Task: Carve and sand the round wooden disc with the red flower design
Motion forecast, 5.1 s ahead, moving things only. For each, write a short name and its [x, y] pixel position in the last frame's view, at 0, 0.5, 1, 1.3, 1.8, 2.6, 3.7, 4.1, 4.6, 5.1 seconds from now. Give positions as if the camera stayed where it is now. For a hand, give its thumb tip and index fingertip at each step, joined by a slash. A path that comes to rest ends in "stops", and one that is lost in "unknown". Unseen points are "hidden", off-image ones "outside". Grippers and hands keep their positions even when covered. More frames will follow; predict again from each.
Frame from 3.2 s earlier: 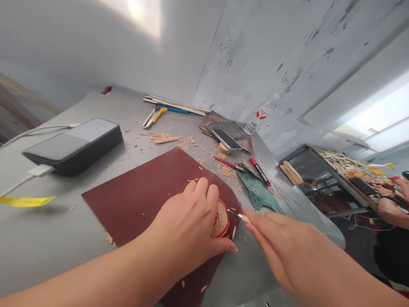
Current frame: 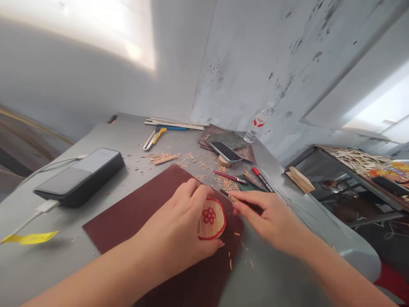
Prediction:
round wooden disc with red flower: [209, 217] [207, 175] [209, 173] [206, 179] [206, 177] [208, 217] [215, 223] [217, 225] [216, 222] [217, 221]
wooden-handled carving knife: [242, 203] [224, 174] [231, 182] [229, 185] [228, 179] [238, 176] [229, 183] [235, 178] [223, 175] [224, 175]
left hand: [212, 234]/[210, 206] [205, 191]/[198, 157] [211, 180]/[210, 166] [217, 187]/[210, 173] [205, 169]/[206, 163] [214, 241]/[213, 194] [227, 257]/[214, 209] [228, 263]/[220, 205] [227, 257]/[217, 210] [228, 251]/[214, 214]
right hand: [235, 202]/[225, 196] [214, 172]/[210, 177] [210, 186]/[219, 188] [211, 187]/[220, 194] [214, 177]/[223, 193] [242, 164]/[226, 163] [223, 173]/[228, 178] [234, 151]/[235, 171] [224, 148]/[228, 175] [234, 141]/[229, 174]

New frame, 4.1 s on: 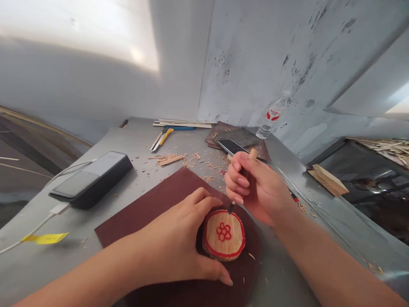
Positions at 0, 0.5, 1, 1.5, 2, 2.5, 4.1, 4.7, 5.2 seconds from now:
round wooden disc with red flower: [224, 235] [222, 230] [224, 229] [224, 229] [220, 228] [211, 223] [209, 246] stops
wooden-handled carving knife: [242, 181] [228, 177] [229, 177] [228, 178] [233, 176] [237, 184] hidden [252, 268] [254, 255]
dark red sandpaper sheet: [182, 236] [182, 236] [182, 236] [182, 236] [185, 231] [187, 225] [183, 241] stops
left hand: [235, 285]/[227, 211] [234, 276]/[224, 216] [236, 267]/[221, 220] [235, 265]/[222, 224] [214, 255]/[224, 209] [212, 246]/[218, 209] [219, 301]/[211, 256] [218, 300]/[209, 254] [219, 297]/[222, 236]
right hand: [238, 149]/[241, 172] [228, 146]/[234, 178] [239, 137]/[235, 176] [231, 149]/[232, 175] [241, 144]/[242, 172] [231, 174]/[235, 187] unknown

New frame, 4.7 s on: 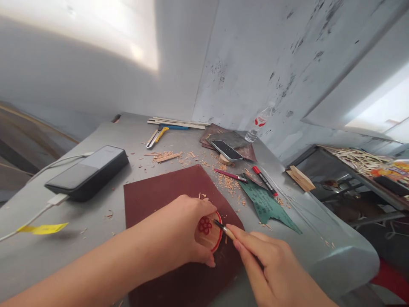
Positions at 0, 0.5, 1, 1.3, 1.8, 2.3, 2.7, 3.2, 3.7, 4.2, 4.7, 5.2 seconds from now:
wooden-handled carving knife: [242, 244] [243, 234] [244, 233] [239, 232] [250, 233] [245, 229] [241, 228] [243, 222] [250, 233] [242, 237] [244, 237] [244, 220]
dark red sandpaper sheet: [185, 226] [185, 226] [185, 226] [185, 226] [185, 226] [185, 226] [185, 226] [185, 226] [184, 228] [177, 232] [177, 232] [168, 237]
left hand: [215, 269]/[207, 236] [216, 267]/[217, 222] [215, 269]/[217, 225] [215, 268]/[216, 227] [217, 268]/[218, 222] [214, 267]/[214, 232] [216, 270]/[218, 226] [221, 274]/[216, 226] [213, 240]/[211, 216] [209, 266]/[206, 225] [211, 270]/[206, 221] [215, 265]/[204, 223]
right hand: [240, 242]/[222, 241] [239, 235]/[221, 227] [239, 231]/[228, 245] [236, 231]/[222, 238] [245, 231]/[226, 230] [241, 227]/[232, 241] [234, 227]/[220, 230] [243, 219]/[237, 226] [247, 233]/[237, 248] [240, 239]/[228, 245] [240, 238]/[227, 241] unknown

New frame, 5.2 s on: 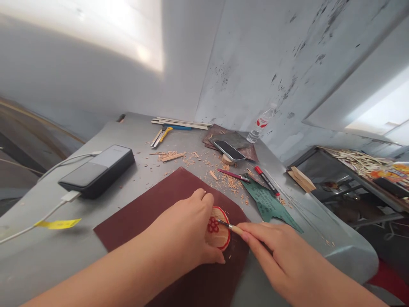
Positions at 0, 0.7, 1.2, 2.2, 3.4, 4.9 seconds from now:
wooden-handled carving knife: [250, 218] [250, 193] [224, 190] [226, 197] [228, 190] [222, 201]
dark red sandpaper sheet: [176, 234] [194, 225] [196, 221] [196, 221] [193, 223] [190, 227]
left hand: [222, 260]/[210, 221] [216, 250]/[222, 209] [225, 247]/[221, 214] [234, 240]/[220, 216] [235, 240]/[223, 198] [237, 242]/[229, 201]

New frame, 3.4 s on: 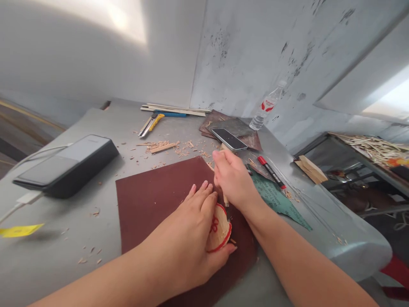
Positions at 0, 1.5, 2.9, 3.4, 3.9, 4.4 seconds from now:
wooden-handled carving knife: [224, 186] [218, 198] [306, 304] [281, 249] [283, 254] [275, 259]
dark red sandpaper sheet: [185, 222] [179, 228] stops
left hand: [232, 244]/[220, 194] [234, 247]/[226, 198] [235, 245]/[216, 197] [234, 245]/[218, 199] [234, 243]/[222, 201] [234, 242]/[222, 203]
right hand: [213, 151]/[219, 169] [203, 168]/[212, 181] outside/[298, 292] [265, 248]/[264, 243] [273, 247]/[286, 291] [266, 258]/[273, 296]

